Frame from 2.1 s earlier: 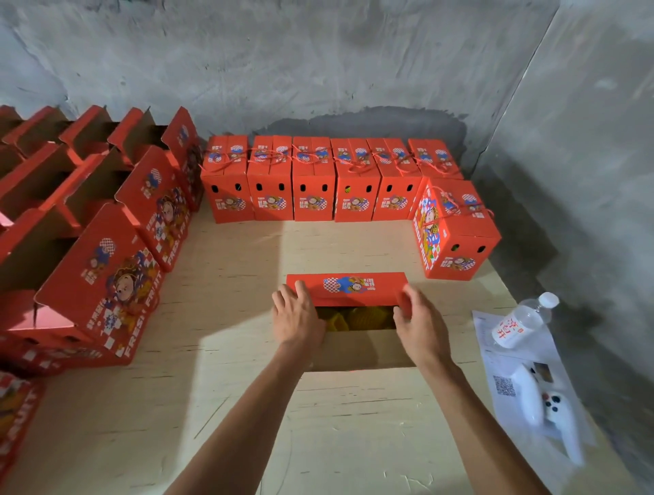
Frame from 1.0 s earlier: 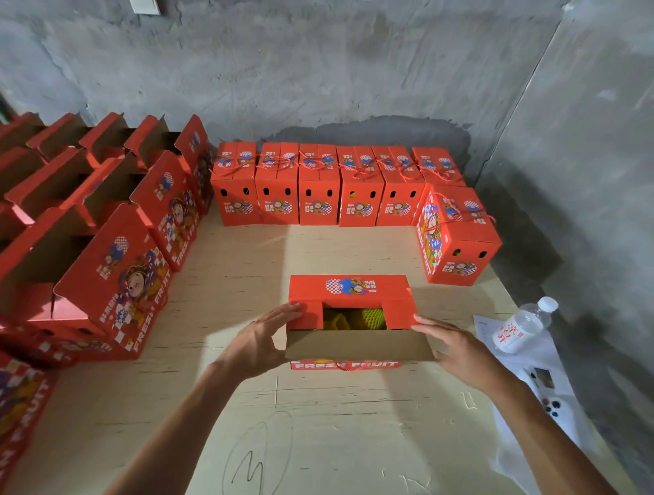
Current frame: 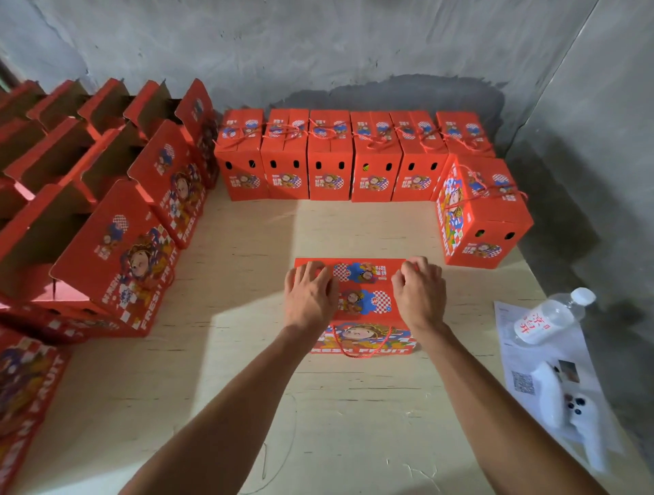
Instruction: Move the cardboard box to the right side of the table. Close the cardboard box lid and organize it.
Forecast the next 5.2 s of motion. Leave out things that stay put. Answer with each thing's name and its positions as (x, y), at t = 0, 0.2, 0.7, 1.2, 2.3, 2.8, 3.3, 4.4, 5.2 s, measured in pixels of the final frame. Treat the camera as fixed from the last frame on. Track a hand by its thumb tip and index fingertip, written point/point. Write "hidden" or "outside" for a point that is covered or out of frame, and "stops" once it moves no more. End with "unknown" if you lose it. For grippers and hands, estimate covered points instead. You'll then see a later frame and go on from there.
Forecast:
red cardboard fruit box: (356, 306) (356, 306) (356, 303) (359, 314) (337, 330) (409, 212) (440, 195) (423, 214) (423, 214)
red cardboard fruit box: (97, 263) (97, 263) (97, 263) (97, 263) (97, 263) (97, 263) (97, 263) (97, 263) (121, 270)
left hand: (331, 278)/(328, 280) (336, 279)/(335, 273) (357, 280)/(348, 255) (337, 263)/(322, 232) (308, 219)/(309, 239) (418, 181)/(401, 166) (430, 197)/(434, 176) (91, 237)/(93, 229) (15, 246)/(4, 232)
right hand: (401, 275)/(405, 280) (392, 272)/(398, 276) (372, 271)/(381, 258) (378, 283)/(394, 290) (343, 213)/(350, 196) (413, 137)/(418, 119) (448, 139)/(455, 130) (102, 227)/(130, 205) (82, 238)/(122, 212)

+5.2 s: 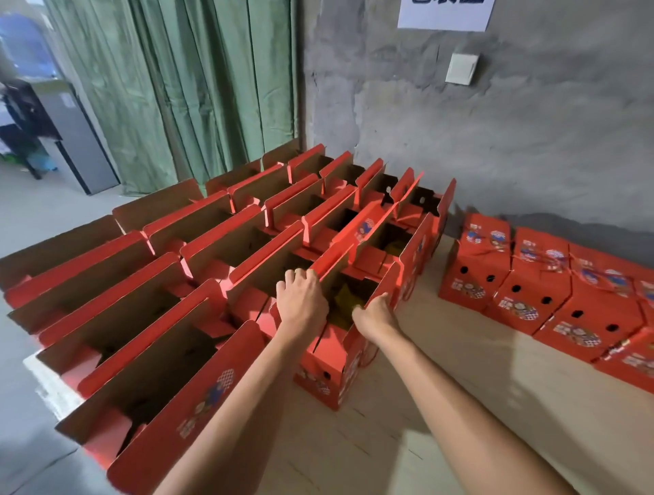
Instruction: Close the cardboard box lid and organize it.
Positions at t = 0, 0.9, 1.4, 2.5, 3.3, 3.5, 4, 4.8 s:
red cardboard fruit box: (342, 332) (510, 453) outside outside outside outside outside outside
left hand: (315, 296)/(309, 279) (484, 417)/(479, 403) outside outside/(544, 463) outside/(508, 446) (503, 462)/(496, 462) (533, 458)/(527, 458) (553, 494)/(537, 465)
right hand: (357, 308)/(390, 295) (653, 475)/(641, 465) outside outside outside outside outside outside

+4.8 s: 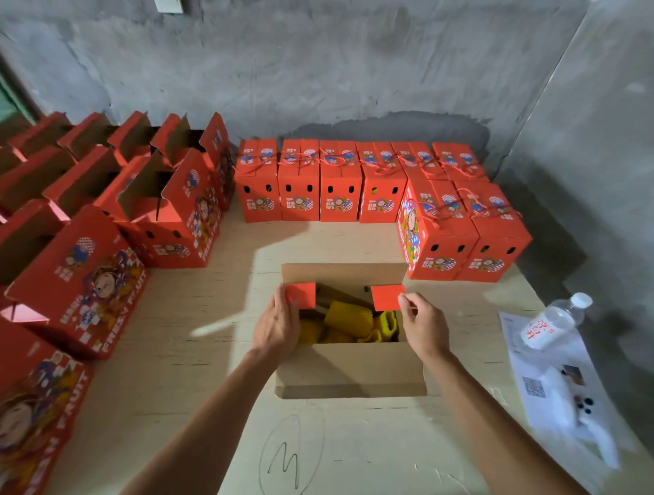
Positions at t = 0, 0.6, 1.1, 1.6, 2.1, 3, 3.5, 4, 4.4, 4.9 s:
red cardboard fruit box: (349, 329) (348, 338) (351, 335) (350, 335) (345, 337) (348, 340) (345, 341) (346, 340) (348, 335) (345, 333)
left hand: (290, 298)/(286, 289) (326, 323)/(301, 303) (324, 314)/(303, 293) (324, 313)/(305, 291) (307, 318)/(276, 298) (303, 333)/(309, 315) (301, 333)/(308, 322) (268, 345)/(298, 333) (302, 369)/(303, 333) (307, 301)/(303, 295)
right hand: (401, 298)/(402, 301) (375, 326)/(394, 292) (375, 312)/(402, 300) (386, 279)/(384, 299) (373, 311)/(371, 288) (388, 320)/(382, 297) (391, 323)/(390, 314) (434, 366)/(403, 331) (410, 356)/(404, 336) (376, 305)/(383, 307)

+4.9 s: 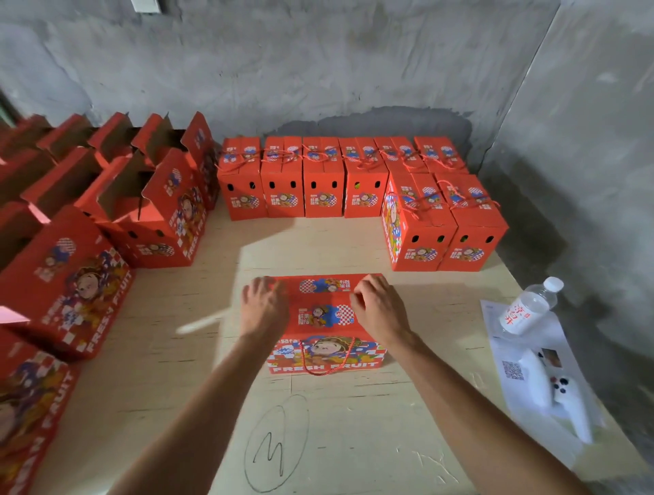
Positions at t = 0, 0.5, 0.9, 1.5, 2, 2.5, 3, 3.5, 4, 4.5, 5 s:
left hand: (286, 293)/(283, 288) (296, 299)/(293, 304) (300, 293)/(294, 302) (298, 289)/(294, 300) (299, 287)/(296, 278) (307, 287)/(298, 298) (297, 294)/(287, 301) (270, 292)/(272, 310) (272, 295)/(274, 302) (276, 308)/(280, 313) (274, 308)/(278, 307)
right hand: (354, 295)/(361, 296) (353, 294)/(360, 301) (349, 288)/(356, 299) (344, 289)/(342, 273) (337, 293)/(346, 292) (343, 289)/(351, 294) (353, 283)/(364, 295) (375, 287)/(384, 306) (370, 282)/(379, 299) (370, 283)/(377, 295) (333, 292)/(346, 298)

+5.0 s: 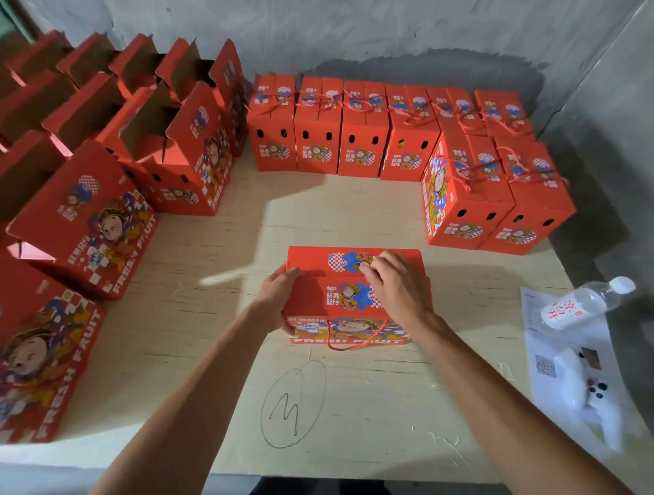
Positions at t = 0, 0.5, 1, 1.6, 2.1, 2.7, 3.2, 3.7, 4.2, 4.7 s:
red cardboard fruit box: (355, 295) (356, 294) (356, 294) (357, 296) (359, 296) (356, 295) (355, 296) (360, 309) (339, 315) (343, 330)
left hand: (302, 275)/(306, 274) (301, 269)/(303, 271) (297, 270)/(298, 276) (289, 260)/(309, 285) (297, 268)/(282, 256) (330, 271)/(315, 279) (334, 268)/(324, 250) (342, 249)/(298, 239) (331, 261)/(307, 268) (324, 207)/(321, 236)
right hand: (368, 266)/(381, 273) (354, 266)/(367, 274) (298, 271)/(307, 275) (298, 274)/(308, 276) (355, 280)/(363, 277) (384, 272)/(398, 279) (389, 267)/(402, 247) (391, 275)/(416, 294) (366, 282)/(365, 288) (317, 241)/(305, 255)

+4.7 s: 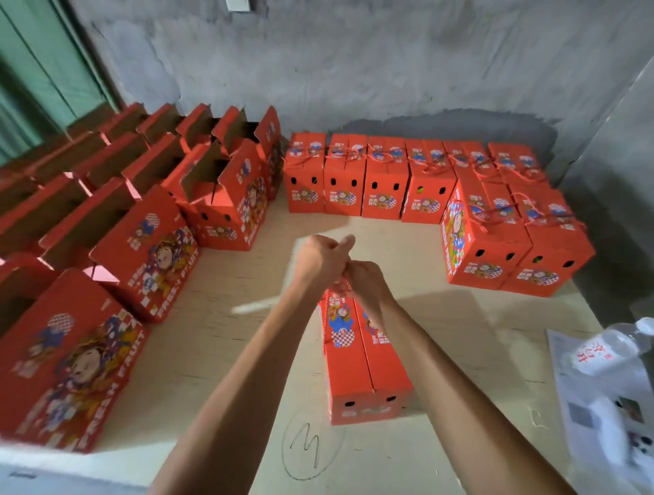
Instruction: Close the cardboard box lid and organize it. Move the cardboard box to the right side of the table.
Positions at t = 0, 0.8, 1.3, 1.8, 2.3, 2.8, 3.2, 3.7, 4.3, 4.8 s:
red cardboard fruit box: (365, 352) (396, 253) (436, 248) (435, 252) (435, 236) stops
red cardboard fruit box: (223, 196) (223, 196) (223, 196) (223, 196) (223, 196) (223, 196) (225, 190) (234, 202) (310, 264) (350, 301)
left hand: (350, 240)/(347, 265) (397, 179)/(406, 190) (424, 218)/(433, 191) (418, 194)/(418, 195) (261, 188)/(264, 195) (195, 171)/(195, 161) (192, 174)/(195, 166) (200, 182)/(208, 179) (304, 242)/(296, 228) (409, 308)/(397, 301)
right hand: (343, 270)/(333, 281) (403, 155)/(412, 159) (452, 154)/(450, 163) (419, 172)/(431, 176) (262, 181)/(268, 186) (212, 178)/(222, 174) (217, 178)/(236, 163) (241, 183)/(245, 170) (335, 232)/(333, 218) (398, 258)/(385, 245)

